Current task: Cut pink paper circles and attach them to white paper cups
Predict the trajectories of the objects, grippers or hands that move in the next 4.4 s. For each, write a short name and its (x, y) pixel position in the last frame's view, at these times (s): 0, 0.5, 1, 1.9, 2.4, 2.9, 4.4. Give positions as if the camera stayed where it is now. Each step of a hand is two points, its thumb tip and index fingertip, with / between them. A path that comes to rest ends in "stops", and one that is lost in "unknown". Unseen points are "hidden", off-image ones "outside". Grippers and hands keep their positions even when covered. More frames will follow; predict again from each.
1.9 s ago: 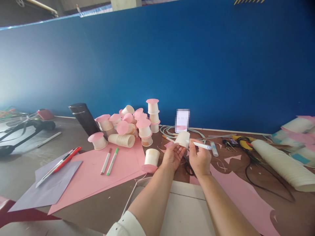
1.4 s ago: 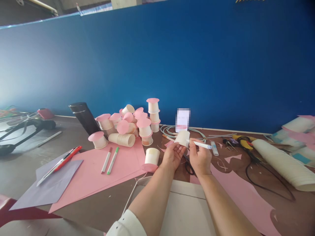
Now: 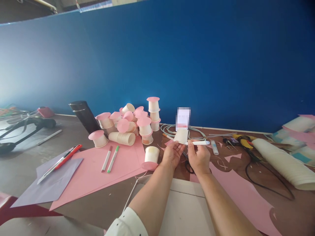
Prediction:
left hand: (178, 142)/(177, 141) (179, 142)/(179, 140) (179, 141)/(179, 141) (181, 142)/(181, 141) (183, 142)/(183, 141) (186, 142)/(184, 144) (186, 142)/(185, 143)

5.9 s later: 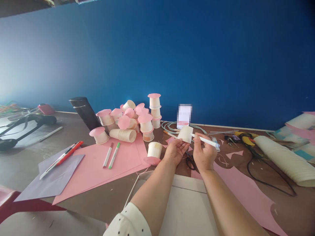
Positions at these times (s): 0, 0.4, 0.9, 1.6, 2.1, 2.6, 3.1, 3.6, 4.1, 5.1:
white marker with light blue end: (207, 141) (204, 141) (203, 141) (201, 141) (201, 140) (200, 141) (206, 140) (202, 140) (202, 140) (205, 140)

